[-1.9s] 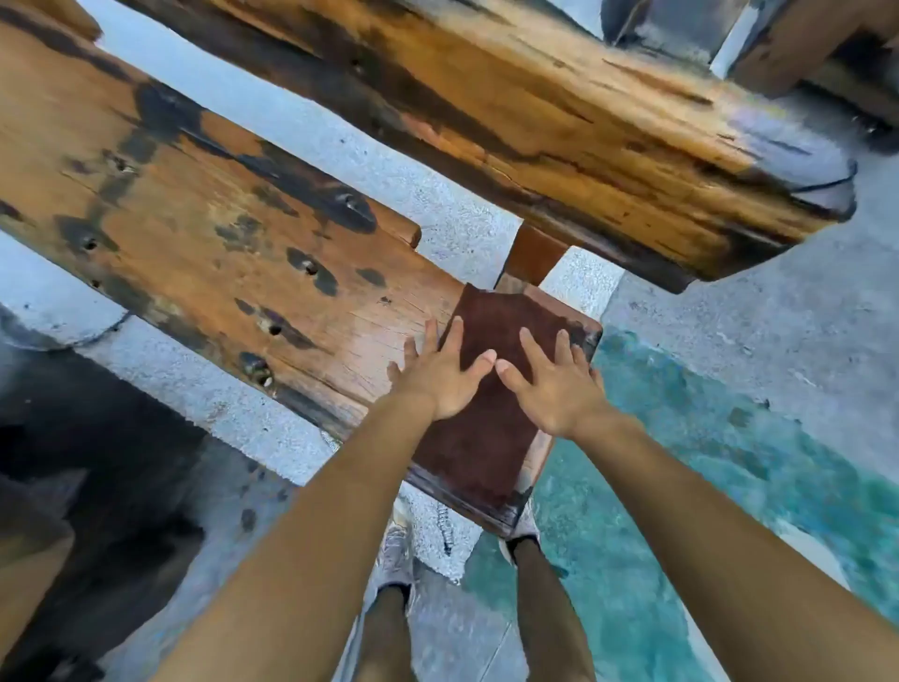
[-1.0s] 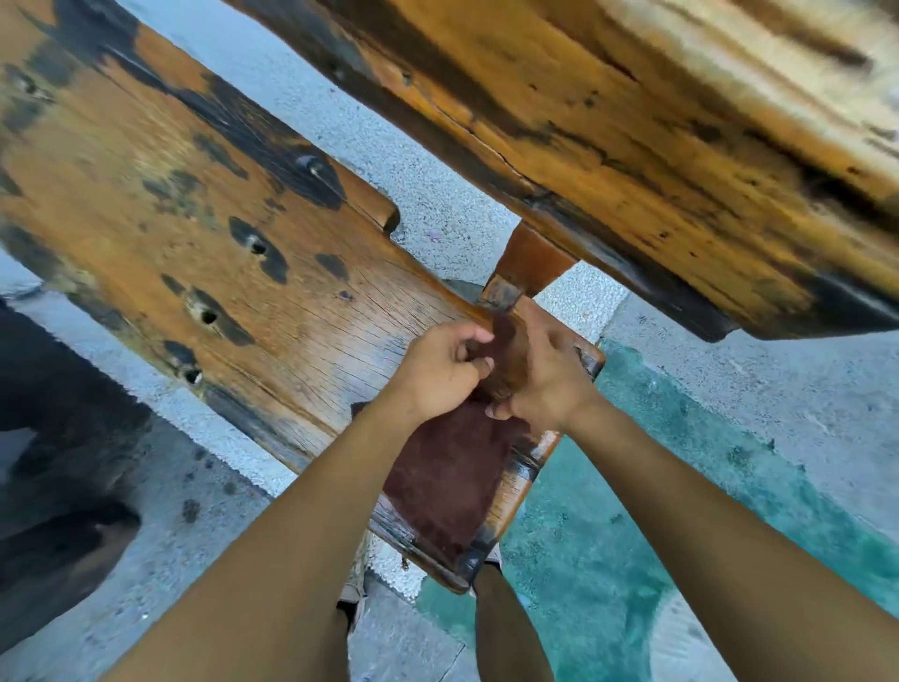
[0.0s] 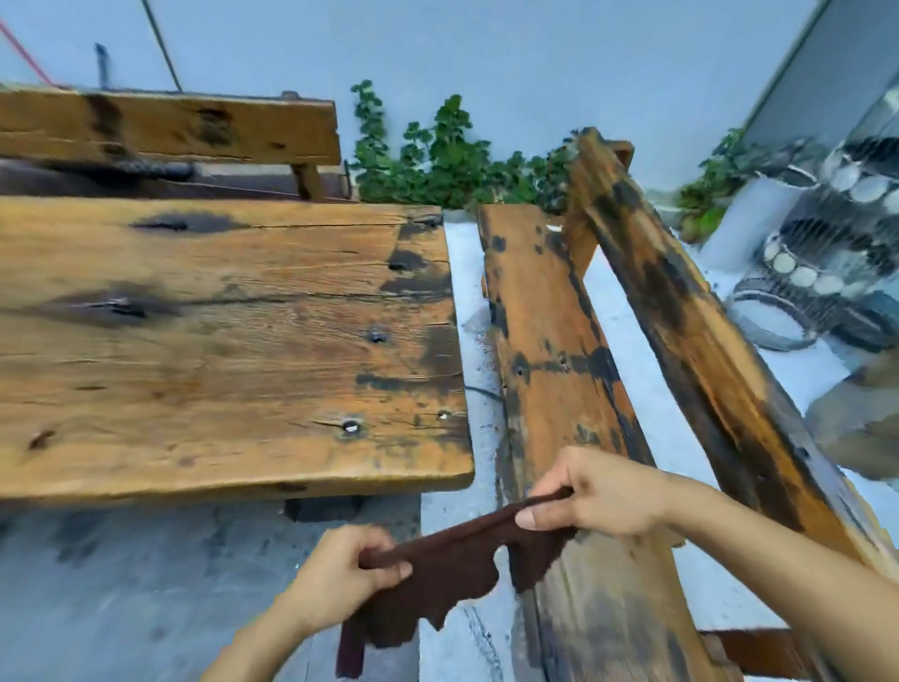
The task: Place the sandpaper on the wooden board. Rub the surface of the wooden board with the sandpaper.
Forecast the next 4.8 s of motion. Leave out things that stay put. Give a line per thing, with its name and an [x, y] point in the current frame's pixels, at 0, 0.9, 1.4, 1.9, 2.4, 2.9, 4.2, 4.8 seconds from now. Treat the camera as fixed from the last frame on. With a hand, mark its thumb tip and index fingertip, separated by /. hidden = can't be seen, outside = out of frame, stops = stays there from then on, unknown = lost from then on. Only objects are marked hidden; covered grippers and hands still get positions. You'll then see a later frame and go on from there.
dark brown cloth-like sandpaper sheet: [449, 565] [213, 410] [280, 337] [287, 441] [297, 442] [315, 433] [347, 274] [356, 224]
left hand: [412, 570]/[388, 570] [52, 354]/[57, 365] [162, 327]/[149, 327] [183, 549]/[173, 542] [256, 432]/[249, 401] [281, 418]/[262, 395] [323, 254]/[311, 237] [335, 208]/[324, 195]
right hand: [524, 522]/[558, 545] [307, 360]/[293, 371] [341, 320]/[333, 316] [366, 532]/[372, 536] [308, 426]/[335, 397] [329, 399]/[352, 373] [361, 250]/[380, 235] [364, 207]/[384, 195]

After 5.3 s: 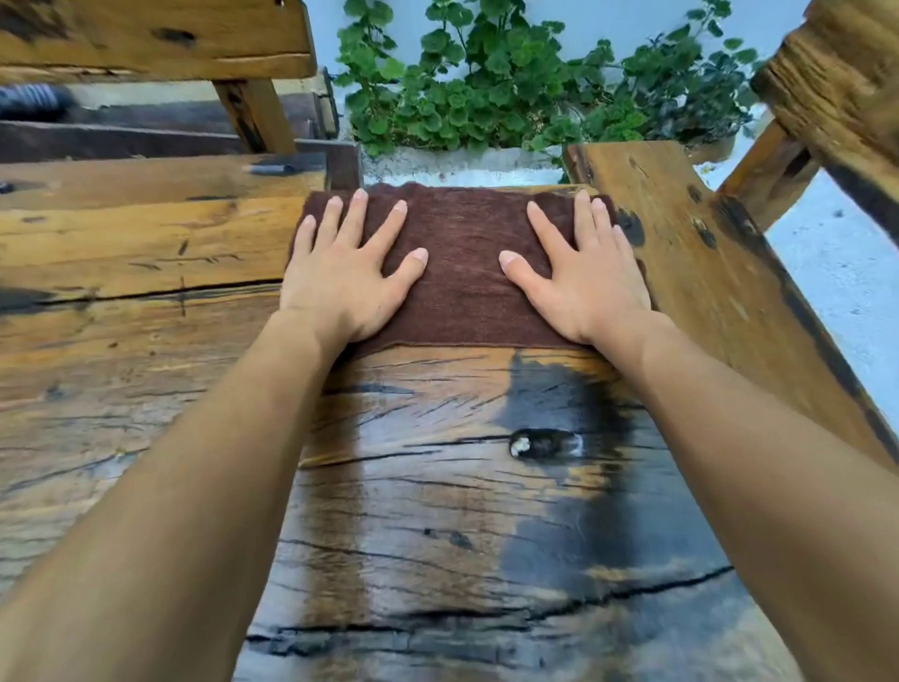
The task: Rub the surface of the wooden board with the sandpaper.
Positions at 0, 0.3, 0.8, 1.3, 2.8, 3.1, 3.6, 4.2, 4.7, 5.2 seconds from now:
dark brown cloth-like sandpaper sheet: [465, 267] [472, 343] [481, 615] outside outside outside outside [307, 534] [315, 333] [321, 261]
left hand: [422, 254]/[401, 205] [419, 340]/[397, 277] [395, 680]/[368, 544] outside unknown
right hand: [507, 255]/[536, 207] [523, 336]/[556, 273] [563, 663]/[595, 521] outside outside outside outside/[462, 659] [345, 490]/[407, 392] [338, 288]/[393, 234] [339, 220]/[392, 186]

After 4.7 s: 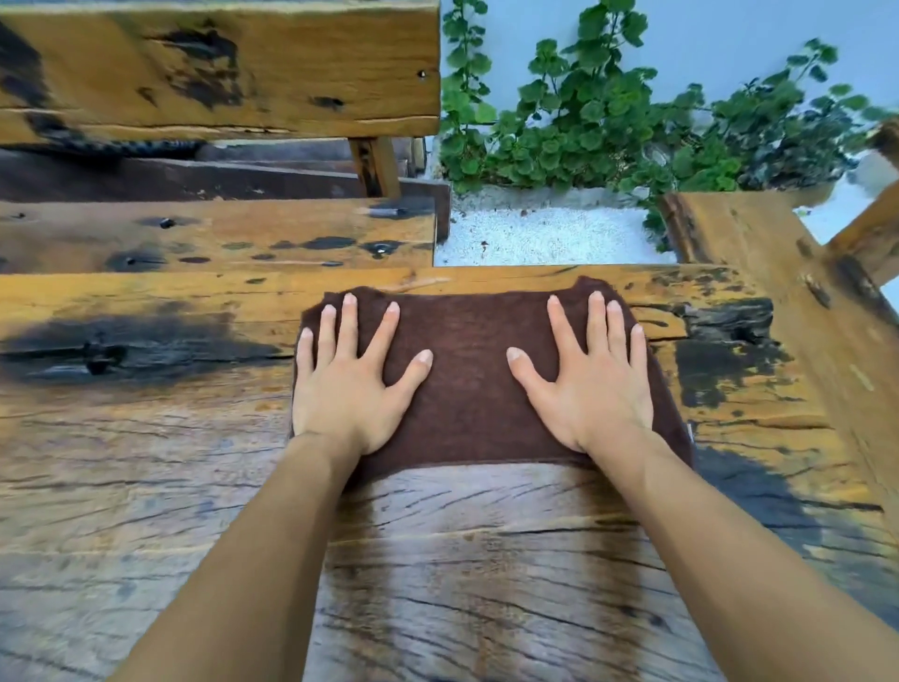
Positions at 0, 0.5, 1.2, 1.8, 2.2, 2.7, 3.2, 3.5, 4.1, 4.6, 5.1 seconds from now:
dark brown cloth-like sandpaper sheet: [475, 378] [469, 312] [468, 409] outside outside outside outside outside outside [383, 423] [391, 313]
left hand: [423, 354]/[393, 303] [429, 287]/[406, 252] [419, 408]/[407, 350] outside outside unknown
right hand: [517, 347]/[557, 297] [507, 282]/[543, 247] [513, 410]/[544, 349] outside outside unknown

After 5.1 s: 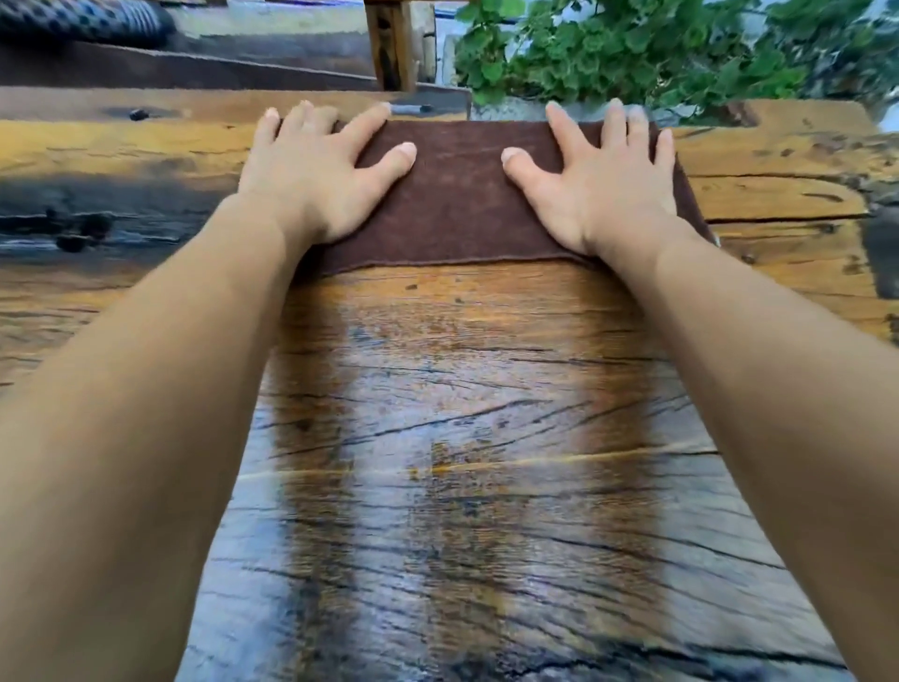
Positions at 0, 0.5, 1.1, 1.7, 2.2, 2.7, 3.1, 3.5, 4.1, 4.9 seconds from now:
dark brown cloth-like sandpaper sheet: [464, 190] [459, 240] outside outside hidden outside outside outside [323, 264] [323, 213]
left hand: [409, 147]/[383, 109] [395, 227]/[373, 165] outside/[268, 676] unknown
right hand: [512, 154]/[557, 108] [522, 231]/[564, 169] outside/[588, 680] unknown

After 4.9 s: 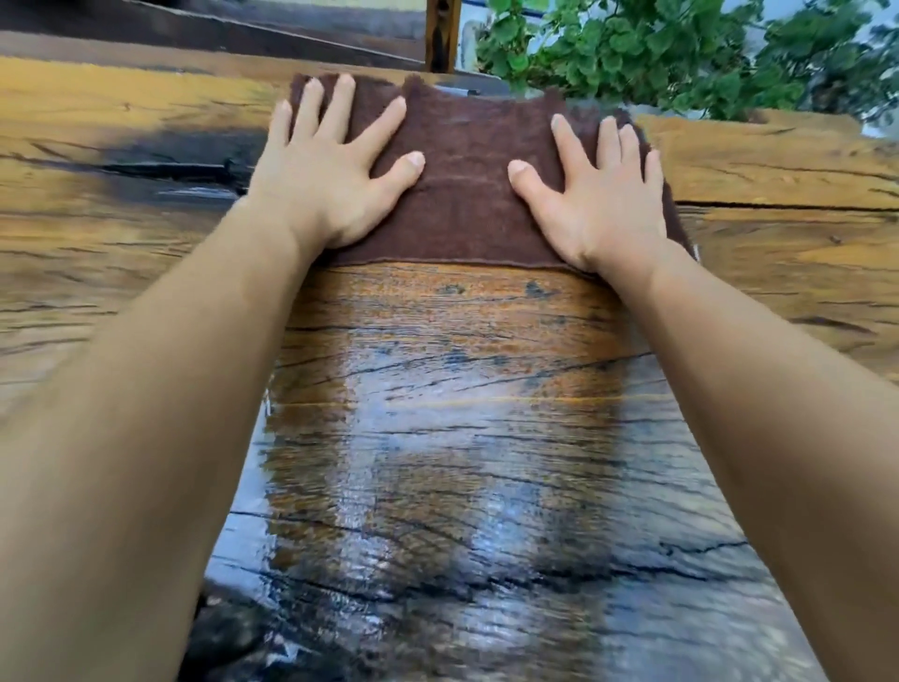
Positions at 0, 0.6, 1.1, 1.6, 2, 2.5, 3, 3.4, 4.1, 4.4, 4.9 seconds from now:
dark brown cloth-like sandpaper sheet: [466, 180] [486, 371] outside outside outside outside outside outside outside outside [253, 433]
left hand: [416, 157]/[397, 101] [438, 393]/[409, 288] outside/[414, 605] outside outside outside outside outside outside [138, 680]/[67, 551] [174, 355]/[118, 270]
right hand: [517, 165]/[561, 120] [537, 363]/[583, 284] outside/[629, 556] outside outside outside outside outside outside outside/[420, 558] [315, 394]/[392, 306]

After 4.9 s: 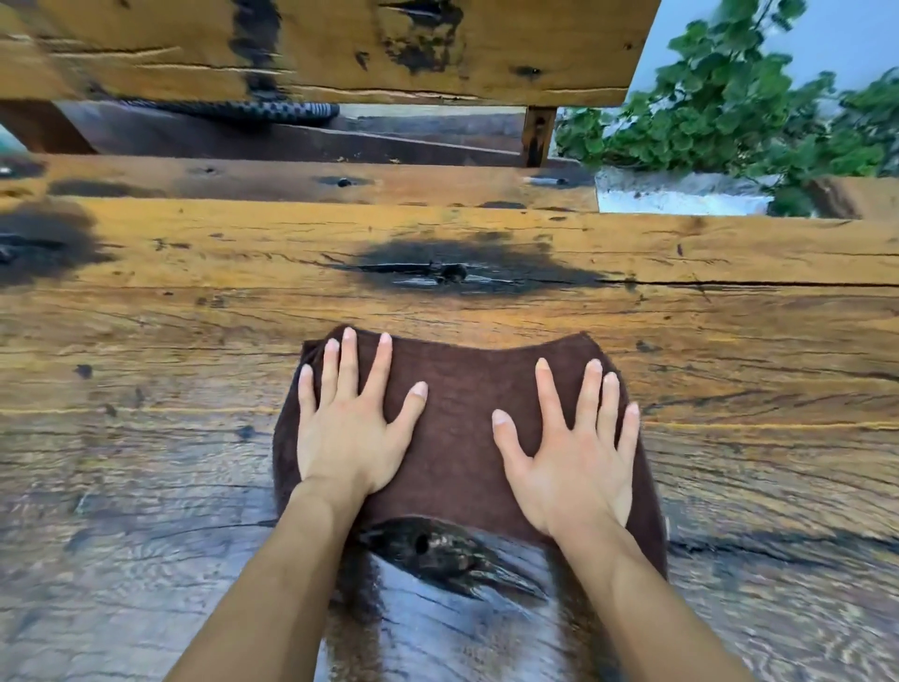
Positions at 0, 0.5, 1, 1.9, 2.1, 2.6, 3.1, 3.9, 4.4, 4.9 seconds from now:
dark brown cloth-like sandpaper sheet: [462, 436] [460, 282] [461, 254] [442, 506] [427, 623] outside outside outside outside [225, 676]
left hand: [418, 385]/[382, 333] [424, 247]/[402, 212] [424, 229]/[411, 194] [387, 480]/[374, 416] [365, 609]/[353, 520] outside outside outside outside [179, 607]/[167, 531]
right hand: [506, 412]/[549, 358] [488, 262]/[528, 228] [489, 239]/[526, 209] [487, 504]/[528, 434] [482, 622]/[526, 526] outside outside outside outside [264, 661]/[320, 561]

